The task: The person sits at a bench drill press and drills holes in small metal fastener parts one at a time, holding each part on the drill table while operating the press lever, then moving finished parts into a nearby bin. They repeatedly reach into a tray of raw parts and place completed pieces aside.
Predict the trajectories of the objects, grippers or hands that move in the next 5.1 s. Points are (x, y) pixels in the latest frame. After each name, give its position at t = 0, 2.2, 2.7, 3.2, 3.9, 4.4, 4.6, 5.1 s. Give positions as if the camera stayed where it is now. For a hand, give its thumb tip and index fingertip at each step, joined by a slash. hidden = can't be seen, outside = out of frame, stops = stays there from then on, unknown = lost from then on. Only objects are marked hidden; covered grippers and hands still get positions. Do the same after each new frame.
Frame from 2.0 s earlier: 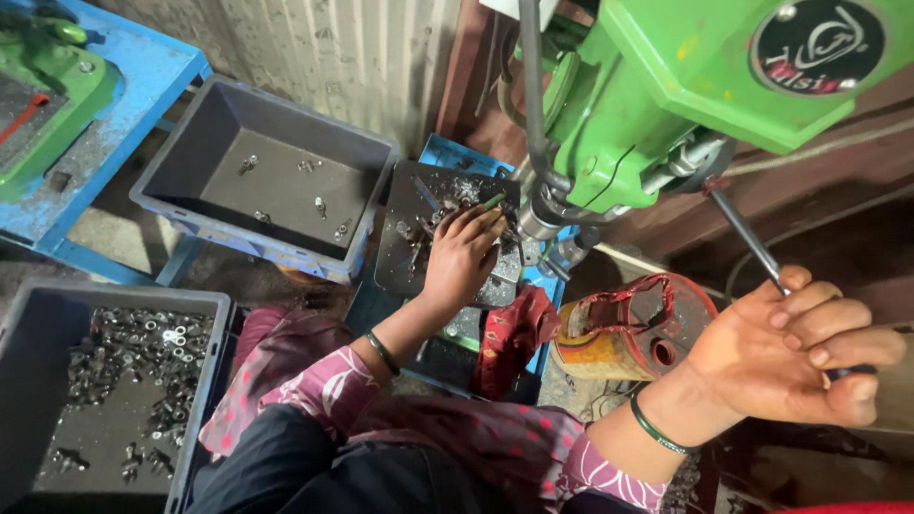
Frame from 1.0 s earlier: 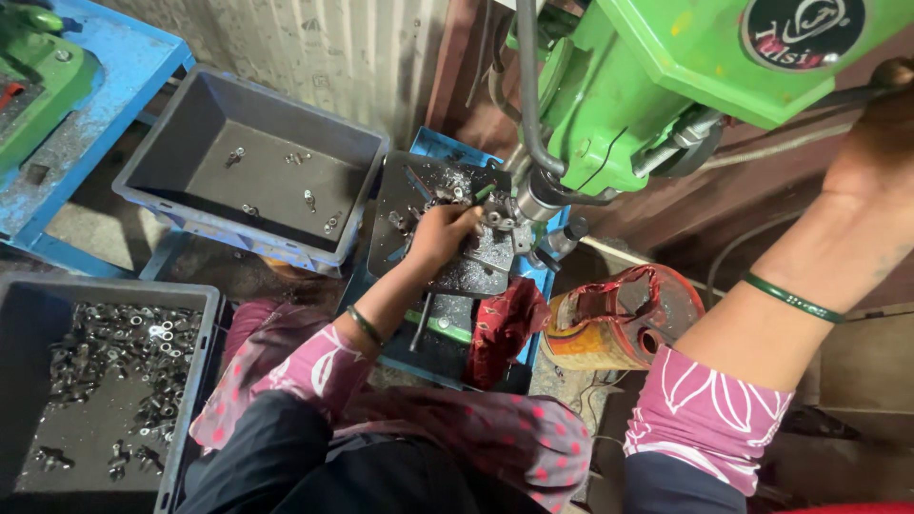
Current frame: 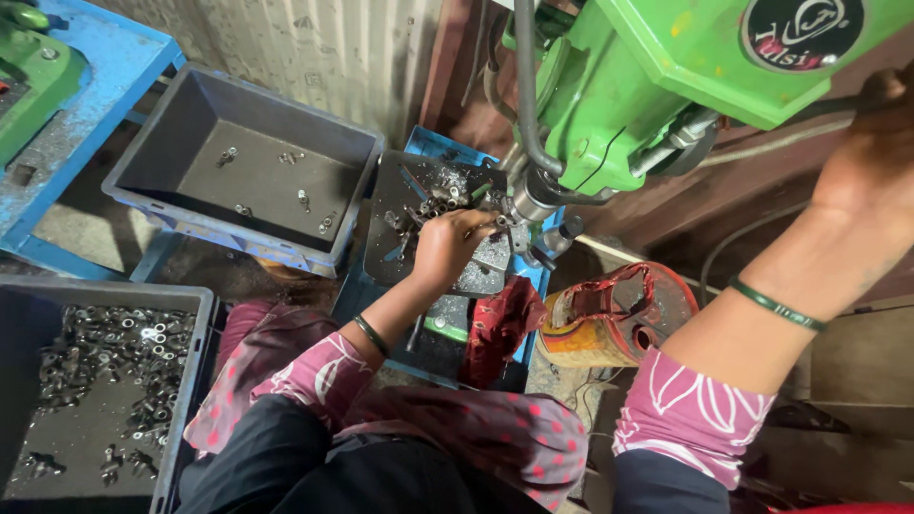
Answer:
black drill press feed lever: (845, 104) hidden hidden (814, 169) (756, 244) (778, 232) (823, 128) (814, 114)
small metal eye fastener: (498, 223) (299, 229) stops
small metal eye fastener: hidden hidden (485, 223) (489, 223) (493, 225) (447, 202) (494, 216) (487, 219)
left hand: (492, 230)/(494, 216) (390, 222)/(385, 199) (489, 236)/(491, 211) (499, 234)/(492, 216) (490, 230)/(485, 214) (449, 214)/(447, 190) (480, 208)/(472, 209) (476, 223)/(478, 209)

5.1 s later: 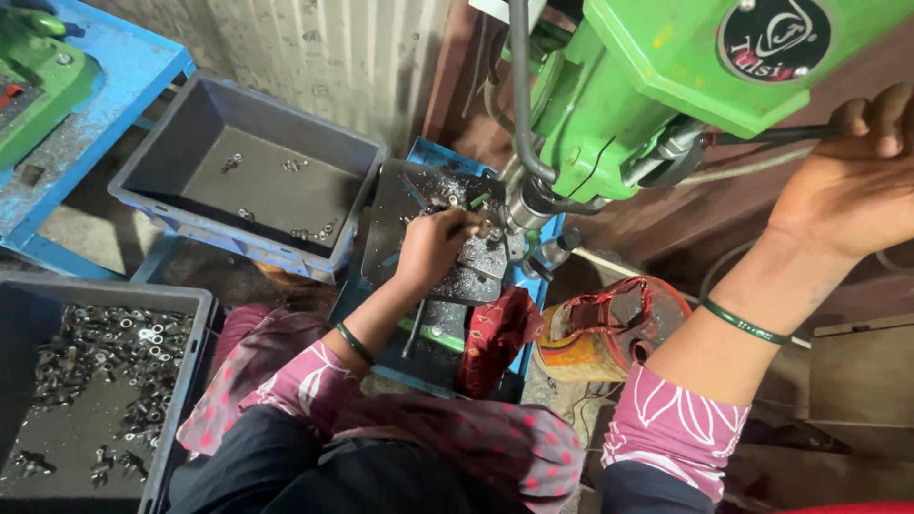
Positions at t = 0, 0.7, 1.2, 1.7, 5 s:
black drill press feed lever: (807, 133) (804, 138) (809, 162) (743, 249) (628, 220)
left hand: (475, 232)/(477, 219) (482, 245)/(484, 233) (494, 237)/(493, 226) (483, 237)/(485, 227) (474, 235)/(468, 231)
right hand: outside/(900, 167) outside/(907, 153) outside/(890, 226) (866, 356)/(784, 328) unknown

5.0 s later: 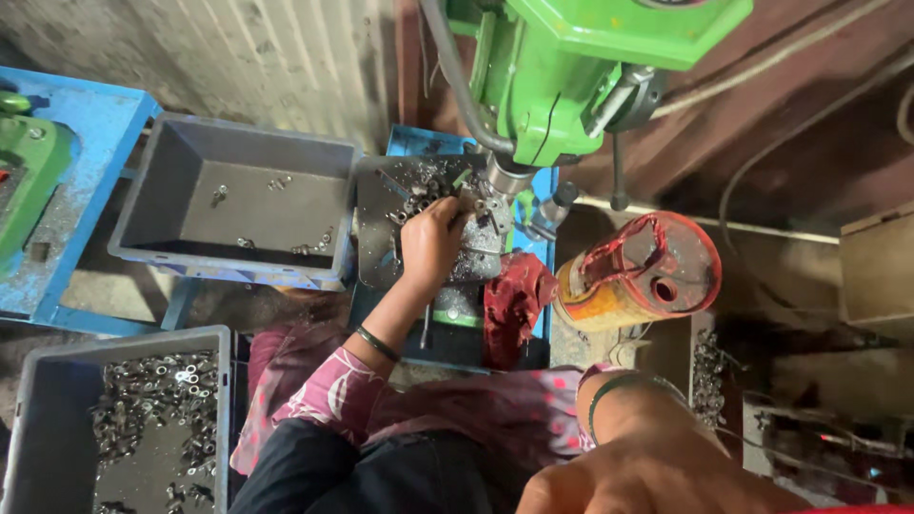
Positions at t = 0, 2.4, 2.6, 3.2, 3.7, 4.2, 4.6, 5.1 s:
black drill press feed lever: (618, 164) hidden hidden hidden (765, 41) (760, 41) (751, 63) (766, 113)
small metal eye fastener: (474, 208) (408, 219) (370, 212) (250, 191) stops
small metal eye fastener: hidden hidden hidden (432, 195) (463, 214) (477, 211) (484, 209) (487, 212)
left hand: (467, 216)/(460, 212) (408, 217)/(405, 207) (346, 208)/(327, 187) (439, 190)/(420, 186) (467, 215)/(461, 209) (480, 221)/(472, 208) (493, 218)/(480, 209) (488, 221)/(480, 209)

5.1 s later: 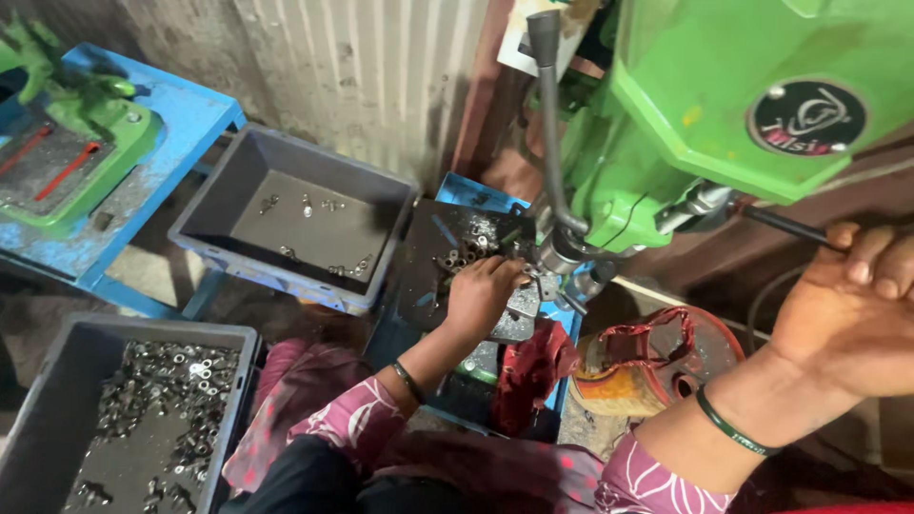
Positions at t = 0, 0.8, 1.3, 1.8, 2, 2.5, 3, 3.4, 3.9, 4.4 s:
black drill press feed lever: (821, 237) (826, 265) (761, 301) (824, 260) (863, 167) (761, 308) (868, 195) (855, 217) (853, 215) (842, 234)
small metal eye fastener: (526, 271) (520, 270) (517, 272) (521, 269) (523, 270) (519, 271) (511, 256) (512, 273) (516, 267) (520, 268)
left hand: (525, 280)/(519, 267) (517, 274)/(514, 266) (513, 271)/(513, 263) (513, 274)/(511, 267) (515, 274)/(512, 265) (512, 273)/(511, 265) (513, 258)/(500, 268) (504, 274)/(503, 264) (502, 275)/(505, 262) (507, 287)/(517, 262)
right hand: outside/(862, 304) outside/(895, 345) (891, 414)/(809, 396) outside/(908, 324) outside (880, 411)/(799, 394) outside outside outside outside

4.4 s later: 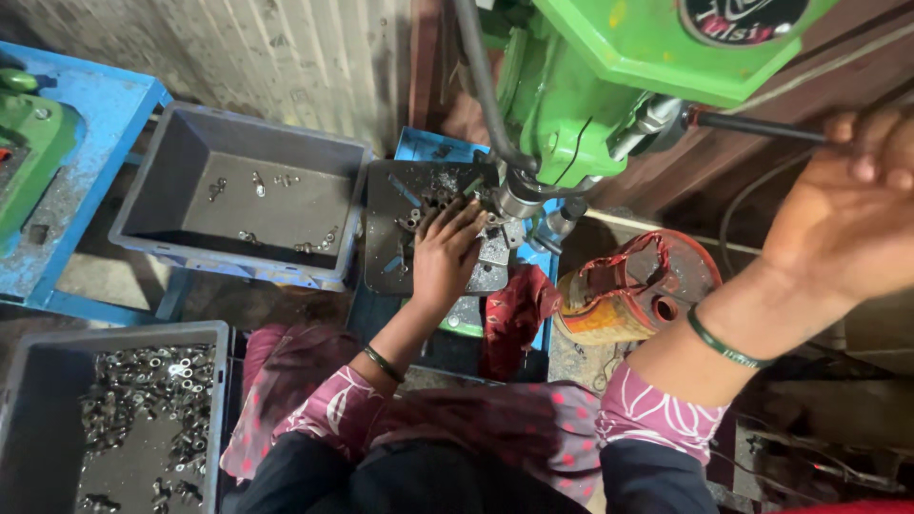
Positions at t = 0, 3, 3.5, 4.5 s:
black drill press feed lever: (803, 134) (792, 95) (753, 220) (800, 73)
small metal eye fastener: (488, 218) (483, 225) (487, 217) (464, 214)
left hand: (478, 240)/(484, 213) (485, 233)/(478, 223) (483, 227)/(480, 213) (465, 216)/(463, 210)
right hand: outside/(882, 199) outside/(894, 124) (878, 321)/(816, 297) outside/(902, 105)

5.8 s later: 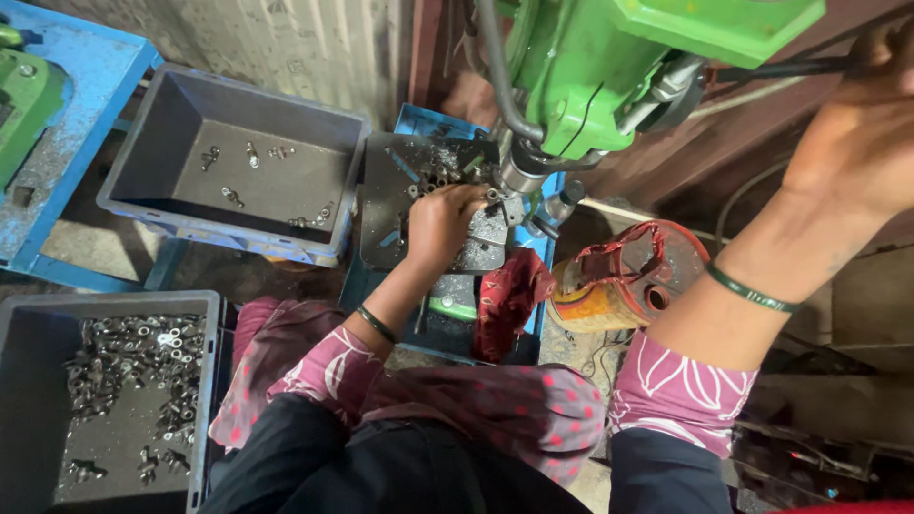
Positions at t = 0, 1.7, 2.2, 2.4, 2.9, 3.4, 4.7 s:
black drill press feed lever: (810, 67) hidden hidden hidden (820, 75) (815, 74) (789, 152)
small metal eye fastener: (488, 196) (250, 188) (211, 159) stops
small metal eye fastener: hidden hidden hidden (411, 187) (476, 206) (489, 200) (491, 193)
left hand: (485, 205)/(483, 190) (406, 200)/(404, 179) (420, 201)/(417, 184) (403, 184)/(414, 172) (483, 223)/(478, 196) (493, 211)/(484, 192) (485, 194)/(478, 193)

